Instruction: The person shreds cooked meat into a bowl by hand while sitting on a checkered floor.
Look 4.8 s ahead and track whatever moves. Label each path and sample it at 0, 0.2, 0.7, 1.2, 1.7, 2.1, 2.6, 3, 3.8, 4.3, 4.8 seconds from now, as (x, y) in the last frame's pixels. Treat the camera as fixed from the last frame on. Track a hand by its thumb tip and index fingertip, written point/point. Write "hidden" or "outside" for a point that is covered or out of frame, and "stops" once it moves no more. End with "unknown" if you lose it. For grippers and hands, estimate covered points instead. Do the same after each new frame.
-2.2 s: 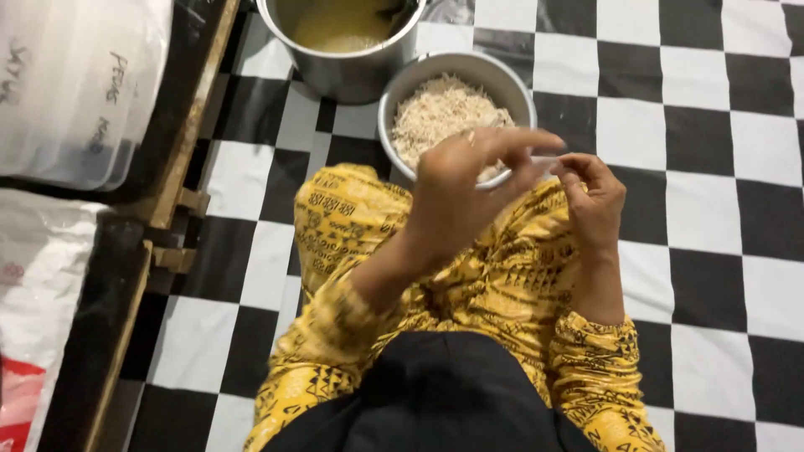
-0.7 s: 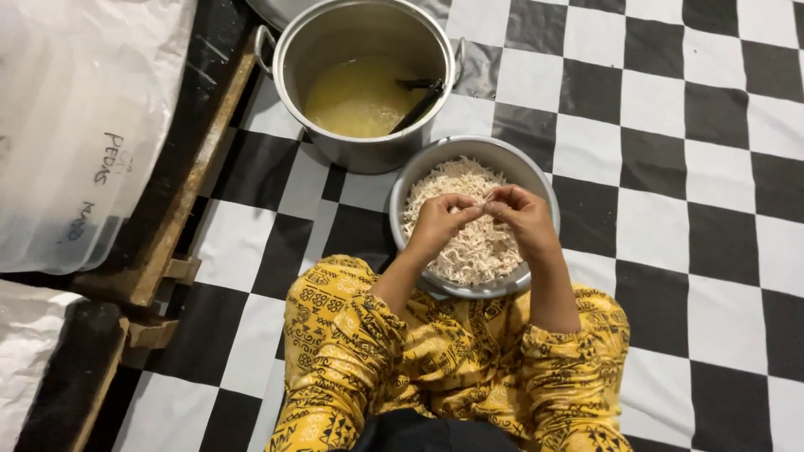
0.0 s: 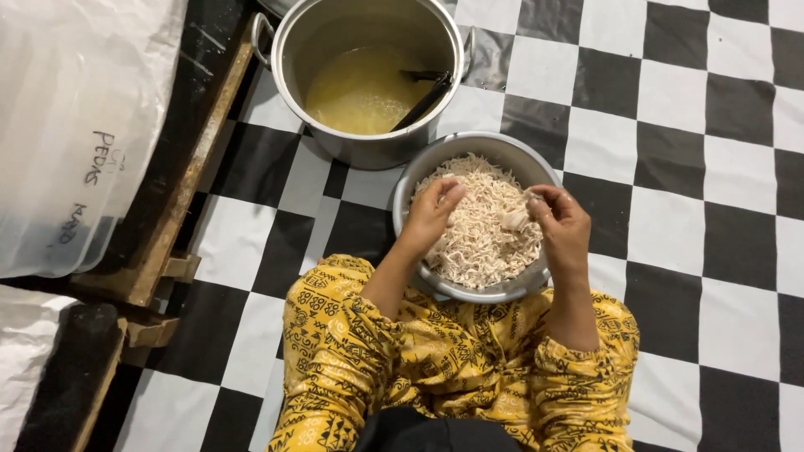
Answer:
small piece of cooked chicken: (457, 188) (461, 206) (481, 215) (477, 210) (484, 213) (483, 220) (487, 222) (481, 217) (488, 223) stops
left hand: (466, 198)/(462, 190) (462, 219)/(463, 187) (483, 223)/(478, 197) (476, 216)/(475, 200) (486, 228)/(482, 199) (483, 223)/(470, 188) (484, 225)/(475, 188) (483, 223)/(469, 186) (488, 225)/(473, 189) (491, 230)/(477, 189) (483, 229)/(478, 189)
right hand: (525, 207)/(526, 194) (514, 210)/(512, 210) (483, 226)/(489, 206) (510, 216)/(505, 212) (498, 226)/(499, 210) (487, 231)/(490, 220) (493, 228)/(495, 221) (506, 221)/(503, 215) (495, 228)/(497, 219) (500, 228)/(503, 215) (489, 230)/(493, 219)

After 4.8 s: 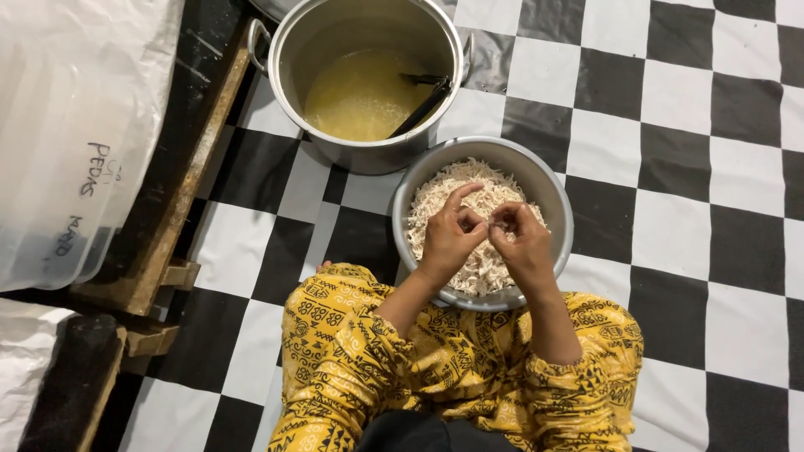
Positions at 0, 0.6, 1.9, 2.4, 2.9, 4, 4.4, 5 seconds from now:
small piece of cooked chicken: hidden (495, 252) (479, 218) (486, 220) (486, 215) (482, 214) (490, 221) hidden
left hand: (485, 227)/(479, 187) (487, 254)/(487, 249) (487, 229)/(483, 191) (483, 227)/(482, 186) (484, 222)/(479, 182) (487, 222)/(475, 179) (483, 225)/(478, 182) (496, 253)/(490, 244)
right hand: (491, 228)/(495, 216) (531, 209)/(531, 204) (508, 223)/(509, 204) (493, 228)/(494, 215) (495, 226)/(498, 217) (507, 217)/(508, 204) (490, 226)/(496, 213) (533, 214)/(530, 205)

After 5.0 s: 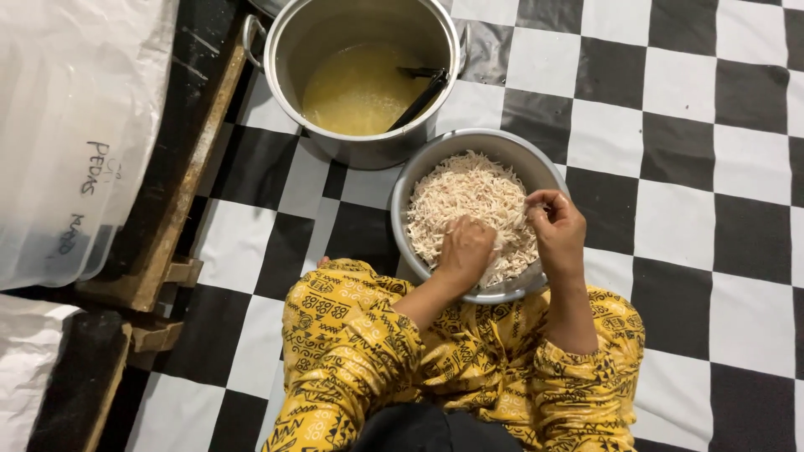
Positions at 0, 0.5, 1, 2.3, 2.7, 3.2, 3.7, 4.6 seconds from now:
pale piece of cooked chicken: hidden (494, 217) (485, 210) (480, 205) (472, 203) (480, 210) stops
left hand: (493, 250)/(487, 241) (497, 231)/(492, 218) (490, 215)/(487, 209) (484, 223)/(475, 183) (485, 219)/(470, 171) (486, 223)/(478, 177) (482, 225)/(475, 174) (487, 220)/(472, 171)
right hand: (529, 211)/(526, 202) (497, 226)/(506, 209) (518, 215)/(521, 195) (493, 224)/(497, 214) (515, 211)/(511, 209) (508, 214)/(506, 202) (497, 219)/(499, 207) (509, 212)/(509, 203)

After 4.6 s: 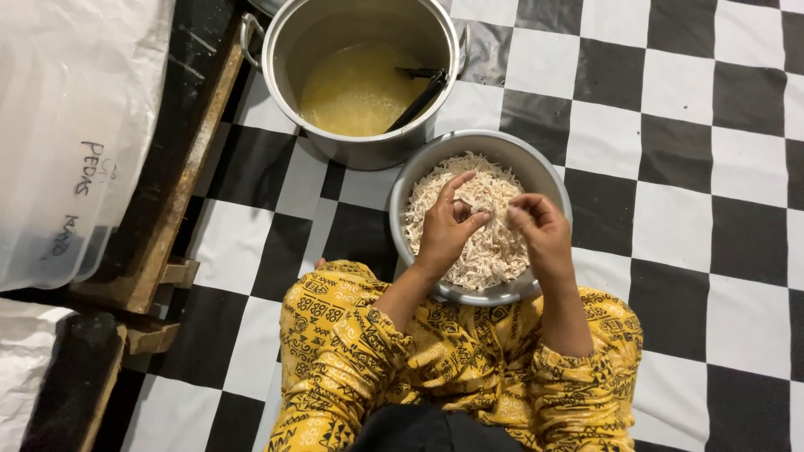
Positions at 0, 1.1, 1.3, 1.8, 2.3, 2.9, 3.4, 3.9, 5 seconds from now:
left hand: (488, 221)/(473, 172) (488, 218)/(467, 172) (484, 217)/(467, 172) (477, 214)/(468, 173) (492, 256)/(494, 259) (489, 215)/(486, 205) (496, 218)/(485, 204) (494, 218)/(486, 201) (492, 216)/(485, 193)
right hand: (511, 213)/(510, 203) (521, 217)/(512, 206) (506, 218)/(502, 209) (518, 214)/(516, 199) (544, 201)/(544, 191) (492, 223)/(502, 205) (496, 219)/(500, 206) (502, 221)/(503, 211) (505, 220)/(504, 210)

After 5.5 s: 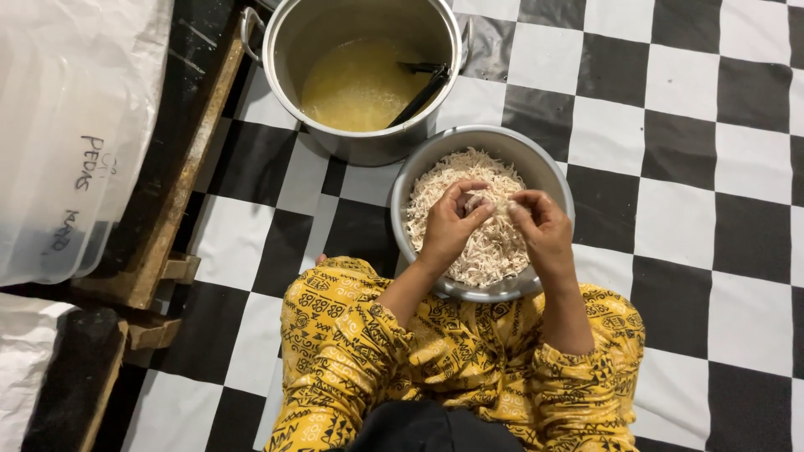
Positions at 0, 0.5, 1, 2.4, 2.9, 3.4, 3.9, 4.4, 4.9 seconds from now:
strip of cooked chicken: (477, 202) (484, 201) (490, 209) (494, 213) hidden hidden hidden hidden hidden
left hand: (492, 210)/(485, 183) (475, 204)/(487, 182) (487, 211)/(488, 188) (493, 214)/(484, 180) (494, 225)/(502, 219) (477, 206)/(481, 194) (493, 227)/(500, 226) (501, 219)/(498, 204) (490, 209)/(495, 204)
right hand: (512, 215)/(511, 202) (516, 204)/(513, 199) (500, 218)/(505, 203) (494, 223)/(498, 212) (555, 204)/(554, 190) (507, 218)/(503, 203) (517, 220)/(529, 200) (500, 219)/(513, 192) (512, 225)/(515, 192)

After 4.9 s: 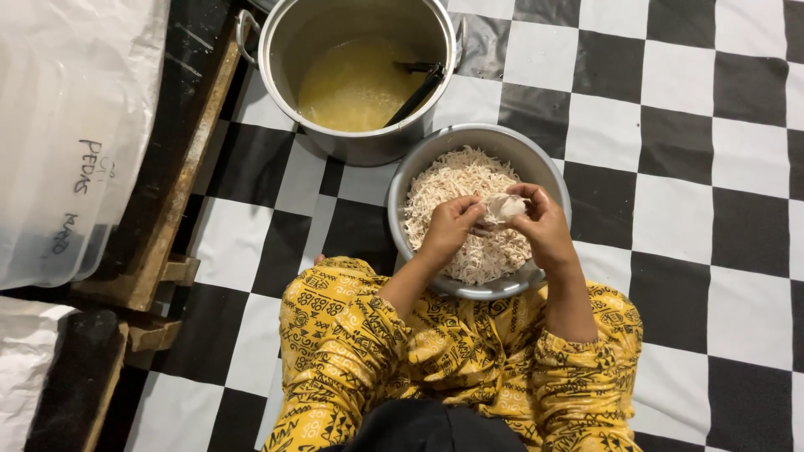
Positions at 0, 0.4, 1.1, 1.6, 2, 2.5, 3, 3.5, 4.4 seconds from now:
large white chunk of cooked chicken: (504, 208) (530, 202) (515, 201) (515, 201) (530, 203) (528, 204) (511, 208) (494, 206) (526, 198)
left hand: (484, 208)/(489, 203) (462, 192)/(466, 191) (491, 210)/(488, 204) (489, 212)/(489, 205) (488, 211)/(486, 203) (489, 211)/(487, 203) (485, 212)/(481, 185) (492, 219)/(485, 207) (484, 210)/(480, 186)
right hand: (506, 224)/(509, 191) (522, 216)/(524, 186) (497, 209)/(512, 175) (496, 215)/(517, 179) (514, 210)/(515, 192) (511, 215)/(512, 196) (498, 222)/(499, 202) (503, 198)/(497, 185) (524, 203)/(529, 177)

